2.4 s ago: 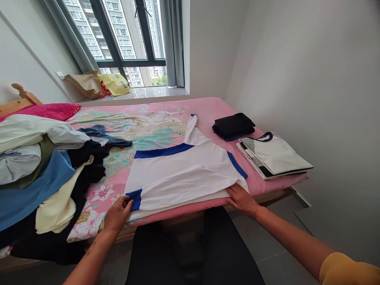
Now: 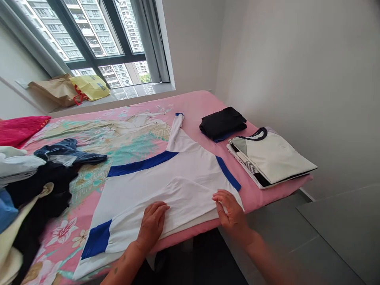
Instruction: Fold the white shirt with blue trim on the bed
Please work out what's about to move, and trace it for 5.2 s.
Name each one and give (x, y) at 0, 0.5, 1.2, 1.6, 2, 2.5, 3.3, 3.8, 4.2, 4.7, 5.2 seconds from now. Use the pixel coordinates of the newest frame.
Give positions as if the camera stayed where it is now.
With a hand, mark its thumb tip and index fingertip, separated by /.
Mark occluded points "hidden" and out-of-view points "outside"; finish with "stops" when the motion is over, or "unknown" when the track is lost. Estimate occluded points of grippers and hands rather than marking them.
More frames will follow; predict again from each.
white shirt with blue trim: (168, 194) (164, 196) (162, 197) (162, 199) (162, 200) (156, 199) (160, 195) (163, 194) (160, 198) (163, 195) (166, 184)
left hand: (163, 210)/(169, 206) (127, 245)/(121, 226) (110, 247)/(109, 228) (93, 243)/(101, 230) (95, 238)/(98, 231) (111, 236)/(118, 221) (180, 201)/(186, 189) (188, 194)/(186, 179) (148, 206)/(150, 190) (126, 174)/(121, 168) (123, 173)/(118, 168)
right hand: (219, 204)/(213, 199) (176, 206)/(177, 191) (175, 207)/(175, 191) (180, 207)/(180, 193) (180, 207)/(179, 193) (166, 210)/(164, 196) (189, 206)/(192, 189) (208, 204)/(209, 188) (173, 206)/(166, 195) (165, 195)/(160, 182) (174, 132)/(176, 132)

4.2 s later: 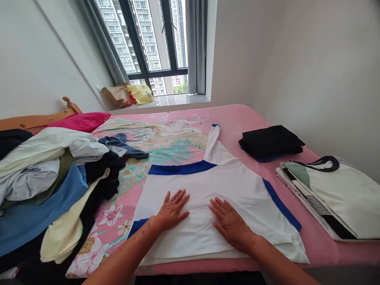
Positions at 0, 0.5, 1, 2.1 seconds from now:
white shirt with blue trim: (202, 207) (201, 204) (202, 193) (200, 194)
left hand: (188, 212)/(190, 195) (165, 173)/(160, 166) (161, 171)/(158, 165) (159, 170)/(156, 164)
right hand: (216, 221)/(209, 206) (204, 205)/(200, 190) (215, 141)/(216, 141) (208, 150)/(209, 146)

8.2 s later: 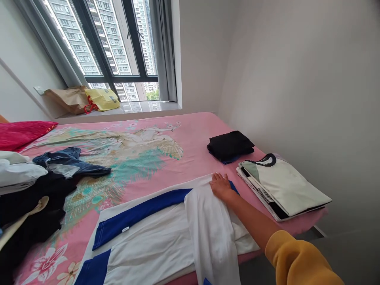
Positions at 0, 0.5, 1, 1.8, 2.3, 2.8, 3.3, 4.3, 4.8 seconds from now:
white shirt with blue trim: (175, 226) (170, 234) (174, 236) (176, 233) (176, 236) (174, 237) (182, 250) (182, 247) (180, 236)
right hand: (209, 182)/(208, 176) (181, 192)/(180, 184) (182, 185)/(180, 182) (177, 194)/(174, 188) (197, 193)/(195, 184) (232, 248)/(225, 241) outside (251, 283)/(250, 284) (240, 261)/(239, 261)

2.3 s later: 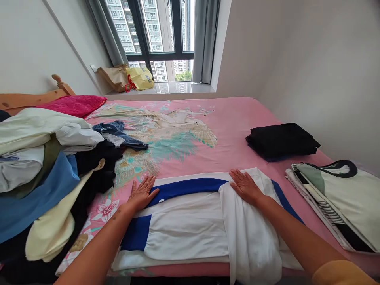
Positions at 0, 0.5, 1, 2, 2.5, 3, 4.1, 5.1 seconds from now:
white shirt with blue trim: (207, 218) (210, 220) (225, 237) (221, 234) (216, 221) (214, 220) (216, 221) (215, 224)
left hand: (158, 188)/(157, 177) outside outside (238, 279)/(235, 277) (230, 248)/(233, 238) (232, 251)/(237, 236) (232, 252)/(237, 236) (231, 219)/(233, 205)
right hand: (232, 183)/(229, 172) (283, 256)/(272, 244) outside outside (284, 268)/(282, 267) (285, 269)/(282, 263) (285, 267)/(283, 264) (262, 240)/(252, 224)

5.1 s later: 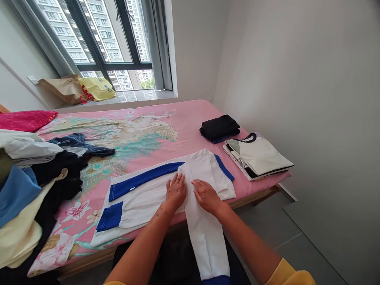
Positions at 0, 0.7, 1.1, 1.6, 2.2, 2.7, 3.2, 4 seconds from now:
left hand: (183, 186)/(186, 177) (183, 189)/(183, 178) (181, 186)/(182, 176) (186, 179)/(183, 169) (189, 189)/(190, 178) (195, 211)/(198, 195) (200, 226)/(199, 223) (209, 268)/(209, 260)
right hand: (200, 190)/(196, 184) (201, 171)/(204, 163) (203, 163)/(204, 159) (199, 164)/(202, 156) (198, 190)/(197, 178) (208, 204)/(207, 190) (214, 217)/(215, 211) (225, 261)/(222, 262)

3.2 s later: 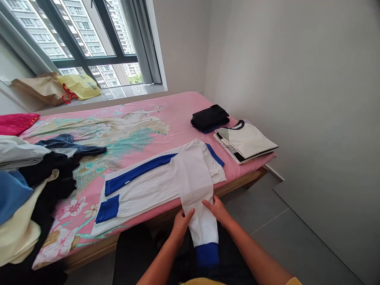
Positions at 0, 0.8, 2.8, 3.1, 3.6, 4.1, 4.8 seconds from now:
left hand: (193, 209)/(192, 207) (201, 241)/(201, 236) (121, 177)/(119, 182) (117, 172)/(118, 176) (117, 177)/(118, 181) (115, 181)/(114, 185) (175, 178)/(177, 174)
right hand: (205, 200)/(207, 195) (214, 233)/(212, 236) unknown

